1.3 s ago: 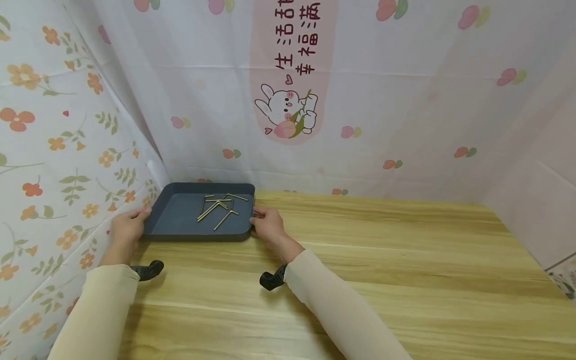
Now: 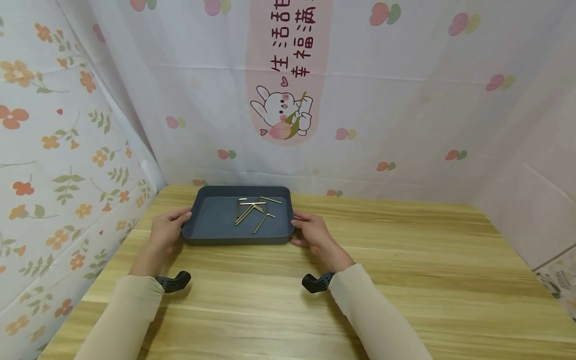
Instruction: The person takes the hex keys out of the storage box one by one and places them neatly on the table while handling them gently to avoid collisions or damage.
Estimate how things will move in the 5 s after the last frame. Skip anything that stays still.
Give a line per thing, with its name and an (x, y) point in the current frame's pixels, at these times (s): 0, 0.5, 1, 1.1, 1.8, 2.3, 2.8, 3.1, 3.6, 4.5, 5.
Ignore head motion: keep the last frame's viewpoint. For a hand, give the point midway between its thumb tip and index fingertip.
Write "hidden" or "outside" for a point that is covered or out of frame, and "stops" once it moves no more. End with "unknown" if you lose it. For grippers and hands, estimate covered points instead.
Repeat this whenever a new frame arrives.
blue-gray storage tray: (239, 215) (259, 214) (277, 214) (278, 214) (304, 215) (304, 215) (305, 217) (308, 221) (310, 227) stops
left hand: (192, 210) (212, 209) (229, 209) (234, 208) (257, 209) (259, 209) (259, 211) (260, 215) (261, 221) (260, 224) (262, 214)
right hand: (294, 216) (314, 216) (330, 218) (334, 218) (358, 220) (360, 221) (361, 222) (363, 227) (368, 234) (369, 237) (377, 229)

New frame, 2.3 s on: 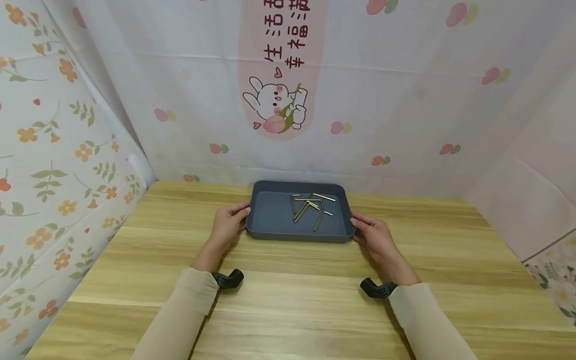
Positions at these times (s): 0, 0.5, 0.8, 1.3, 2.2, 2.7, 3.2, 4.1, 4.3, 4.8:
blue-gray storage tray: (299, 211) (300, 213) (303, 217) (305, 223) stops
gold hex key: (320, 218) (320, 218) (320, 218) (320, 218) (320, 218) (320, 218) (320, 218) (320, 218) (320, 218) (320, 234)
left hand: (253, 205) (253, 208) (254, 212) (254, 218) (254, 220) (256, 211) stops
right hand: (355, 216) (356, 218) (358, 222) (364, 230) (364, 233) (373, 225) (362, 216) (334, 227) stops

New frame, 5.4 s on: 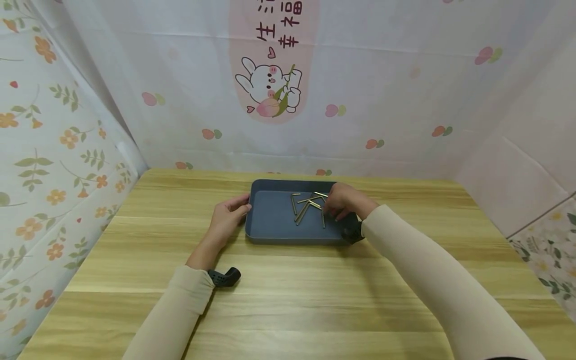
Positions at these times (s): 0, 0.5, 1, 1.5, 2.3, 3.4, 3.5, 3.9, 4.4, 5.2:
gold hex key: (323, 216) (328, 216) (329, 217) (329, 217) (335, 209) (354, 193) (355, 193) (359, 194) (363, 205) (360, 209)
right hand: (326, 212) (328, 215) (328, 214) (329, 215) (334, 206) (356, 188) (357, 189) (361, 189) (365, 197) (361, 206)

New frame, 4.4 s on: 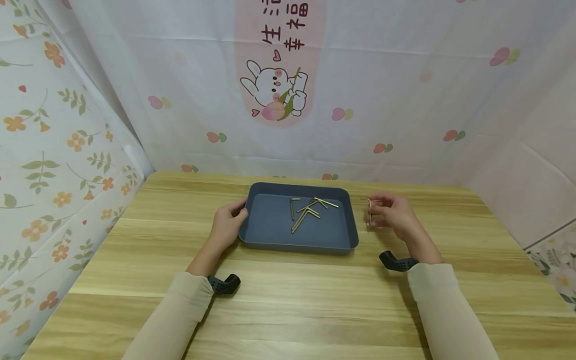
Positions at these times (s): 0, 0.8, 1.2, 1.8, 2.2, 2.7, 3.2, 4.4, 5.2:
right hand: (372, 202) (368, 211) (371, 214) (370, 214) (366, 209) (358, 205) (336, 205) (313, 212) (311, 213)

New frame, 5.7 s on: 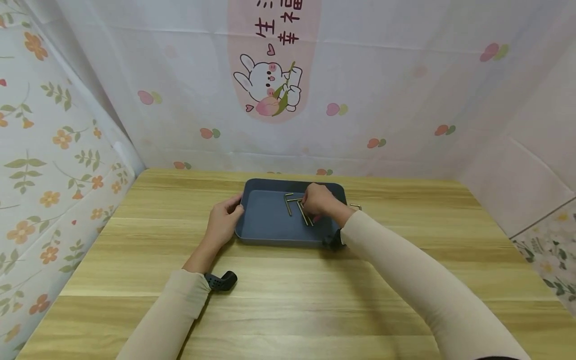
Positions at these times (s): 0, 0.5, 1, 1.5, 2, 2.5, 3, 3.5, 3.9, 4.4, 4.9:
gold hex key: (308, 214) (308, 216) (310, 216) (311, 213) (316, 207) (324, 202) (343, 200) (356, 197) (369, 199) (368, 205) (366, 209)
right hand: (310, 210) (308, 211) (308, 213) (309, 210) (314, 201) (322, 196) (343, 192) (358, 190) (369, 192) (369, 199) (367, 203)

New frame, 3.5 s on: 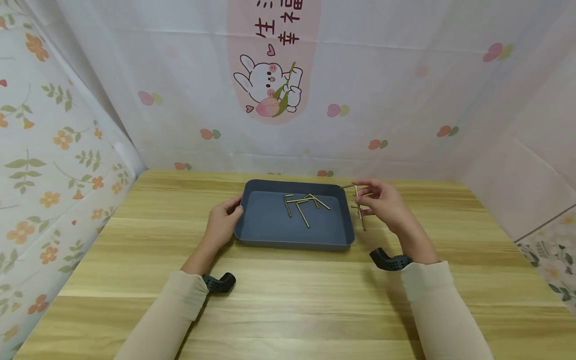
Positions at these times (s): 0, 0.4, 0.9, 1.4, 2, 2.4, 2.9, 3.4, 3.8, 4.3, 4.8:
gold hex key: (357, 198) (370, 200) (369, 207) (367, 210) (368, 210) (367, 211) (366, 214) (365, 214) (366, 214) (365, 214) (365, 219)
right hand: (359, 191) (370, 193) (370, 201) (368, 204) (369, 204) (369, 207) (369, 208) (367, 208) (365, 209) (365, 207) (356, 199)

